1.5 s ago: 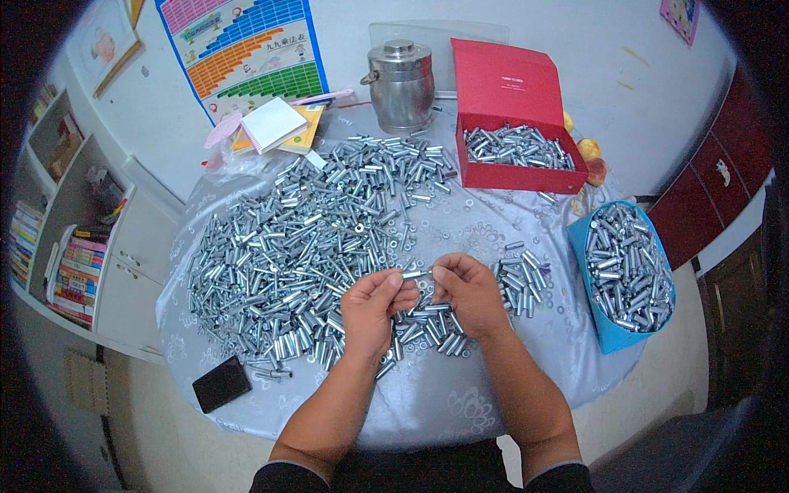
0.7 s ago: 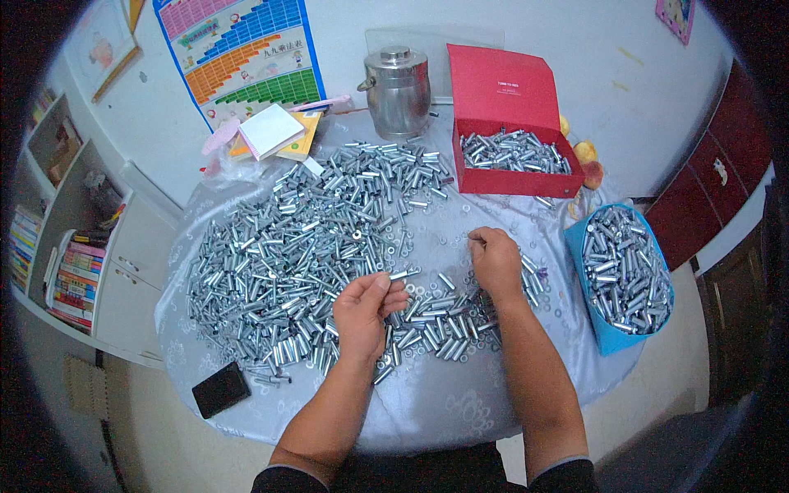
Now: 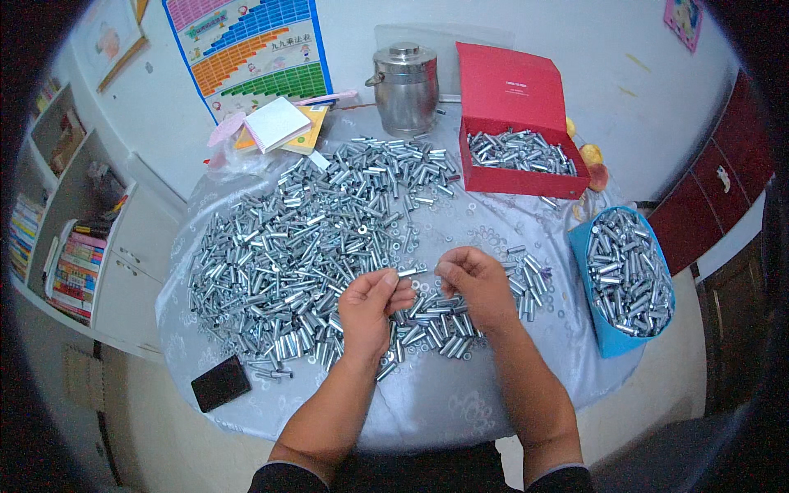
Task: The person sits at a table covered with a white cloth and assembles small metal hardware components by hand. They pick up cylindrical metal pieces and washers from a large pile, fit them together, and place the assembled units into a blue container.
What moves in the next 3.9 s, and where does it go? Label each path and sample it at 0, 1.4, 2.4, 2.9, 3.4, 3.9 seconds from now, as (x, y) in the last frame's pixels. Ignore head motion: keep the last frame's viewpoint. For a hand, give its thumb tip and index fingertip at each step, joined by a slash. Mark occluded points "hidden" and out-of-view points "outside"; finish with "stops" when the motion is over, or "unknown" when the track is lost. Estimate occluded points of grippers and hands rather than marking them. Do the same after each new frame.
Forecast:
silver sleeved anchor bolt: (409, 272) (401, 265) (426, 283) (429, 287) stops
left hand: (390, 275)/(395, 274) (382, 272)/(385, 267) (407, 287)/(408, 281) (409, 289)/(412, 283) stops
right hand: (442, 266)/(441, 266) (428, 269)/(431, 261) (445, 292)/(440, 279) (450, 282)/(448, 283) (447, 284)/(449, 288) (449, 288)/(449, 290)

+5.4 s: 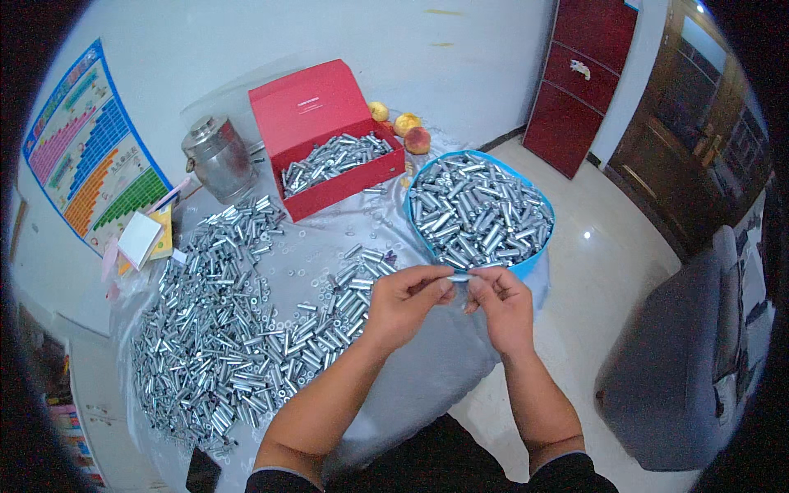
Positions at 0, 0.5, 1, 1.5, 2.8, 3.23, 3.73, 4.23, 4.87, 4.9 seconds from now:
silver metal sleeve: hidden hidden hidden hidden hidden hidden (308, 305) (301, 287) (295, 303) (295, 304)
left hand: (445, 284)/(449, 272) (515, 217)/(514, 213) (495, 235)/(478, 189) (495, 220)/(478, 184) (484, 237)/(453, 189) (408, 296)/(377, 257) (282, 329)/(273, 320) (274, 313)/(267, 311) (282, 347)/(282, 335) (282, 347)/(283, 335)
right hand: (471, 284)/(471, 275) (525, 230)/(528, 223) (518, 224)/(530, 198) (499, 206)/(502, 183) (508, 197)/(511, 180) (423, 235)/(429, 207) (316, 303)/(317, 294) (306, 296)/(305, 291) (299, 297)/(295, 293) (298, 298)/(294, 292)

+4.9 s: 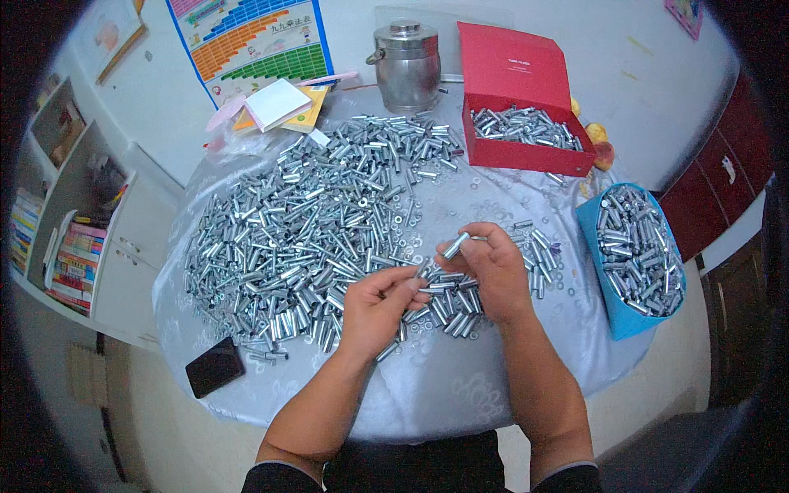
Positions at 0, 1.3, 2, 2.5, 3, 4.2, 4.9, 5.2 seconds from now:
silver metal sleeve: (456, 245) (429, 263) (431, 262) (429, 267) (410, 250) stops
silver threaded bolt: (420, 267) (412, 275) (415, 270) (418, 256) (421, 243) stops
left hand: (415, 284)/(419, 271) (415, 281)/(417, 253) (418, 273)/(423, 256) (419, 276)/(430, 262) (396, 262)/(404, 251) stops
right hand: (466, 241)/(460, 233) (443, 264)/(442, 257) (451, 255)/(447, 257) (446, 262)/(443, 263) (436, 321)/(429, 298) (473, 276)/(471, 270) (457, 297)/(454, 290) (459, 302)/(455, 290)

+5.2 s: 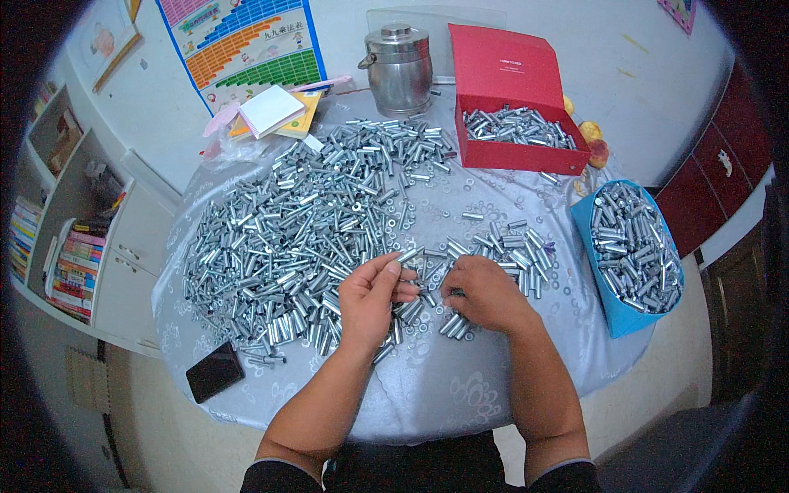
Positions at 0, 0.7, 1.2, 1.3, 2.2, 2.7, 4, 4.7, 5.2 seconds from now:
silver metal sleeve: (406, 255) (408, 257) (427, 269) (426, 269) (418, 261) (422, 264) (422, 265) (427, 269) (430, 271)
silver threaded bolt: (418, 250) (421, 251) (441, 264) (440, 264) (430, 255) (436, 258) (436, 259) (441, 263) hidden
left hand: (393, 265)/(401, 256) (394, 266)/(402, 257) (408, 273)/(421, 268) (408, 273)/(421, 268) (399, 266)/(414, 270) (402, 268)/(415, 273) (403, 268)/(417, 274) (409, 272)/(421, 274) (412, 276)/(425, 274)
right hand: (454, 304)/(450, 292) (448, 311)/(444, 300) (451, 259)/(450, 256) (450, 259)/(448, 257) (454, 287)/(455, 281) (454, 261)/(456, 262) (451, 301)/(459, 289) (448, 272)/(444, 257) (453, 256)/(449, 265)

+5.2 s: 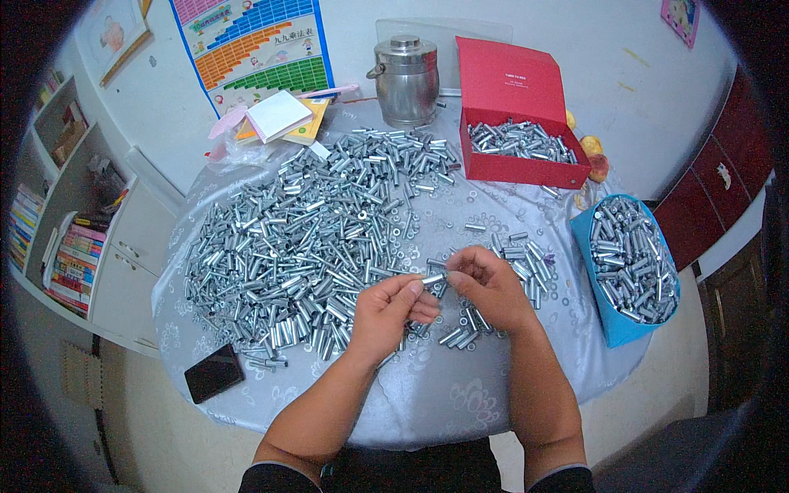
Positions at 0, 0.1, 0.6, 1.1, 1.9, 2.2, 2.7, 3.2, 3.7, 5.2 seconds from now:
silver metal sleeve: (433, 280) (433, 282) (432, 281) (433, 280) (427, 277) (428, 277) (430, 275) (428, 278) (509, 303) (611, 287)
left hand: (415, 284)/(428, 282) (414, 284)/(427, 282) (414, 283)/(427, 279) (414, 284)/(425, 279) (413, 284)/(418, 274) (413, 285)/(419, 275) (414, 285)/(418, 273) (413, 286)/(418, 273) (491, 303)/(500, 293) (594, 297)/(596, 279)
right hand: (455, 266)/(451, 274) (452, 277)/(452, 280) (451, 273)/(452, 282) (450, 275)/(451, 281) (446, 275)/(448, 281) (447, 273)/(449, 282) (446, 271)/(446, 278) (444, 283)/(438, 268) (519, 318)/(522, 298) (621, 304)/(633, 295)

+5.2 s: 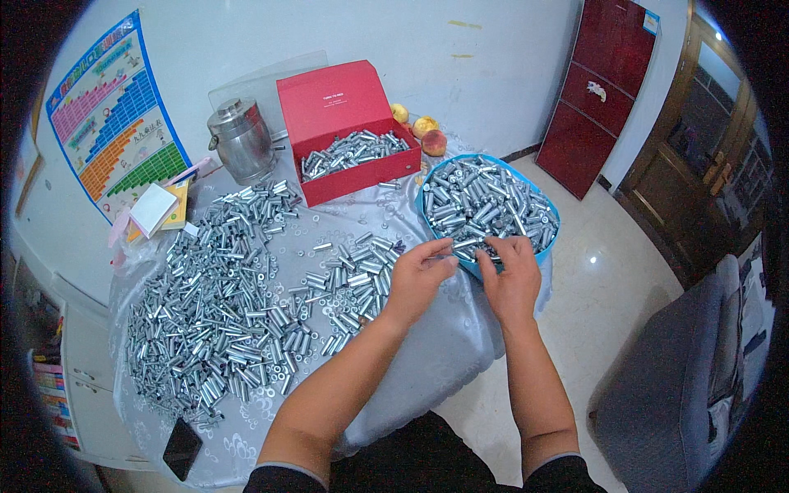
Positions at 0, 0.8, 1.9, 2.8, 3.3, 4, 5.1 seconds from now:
left hand: (452, 260)/(451, 244) (456, 248)/(452, 238) (456, 240)/(456, 233) (384, 289)/(378, 276) (266, 318)/(262, 309) (286, 307)/(283, 299) (280, 320)/(278, 310)
right hand: (483, 255)/(492, 241) (487, 255)/(495, 240) (484, 247)/(486, 239) (418, 262)/(424, 250) (330, 294)/(330, 290) (321, 293)/(322, 286) (295, 300)/(293, 300)

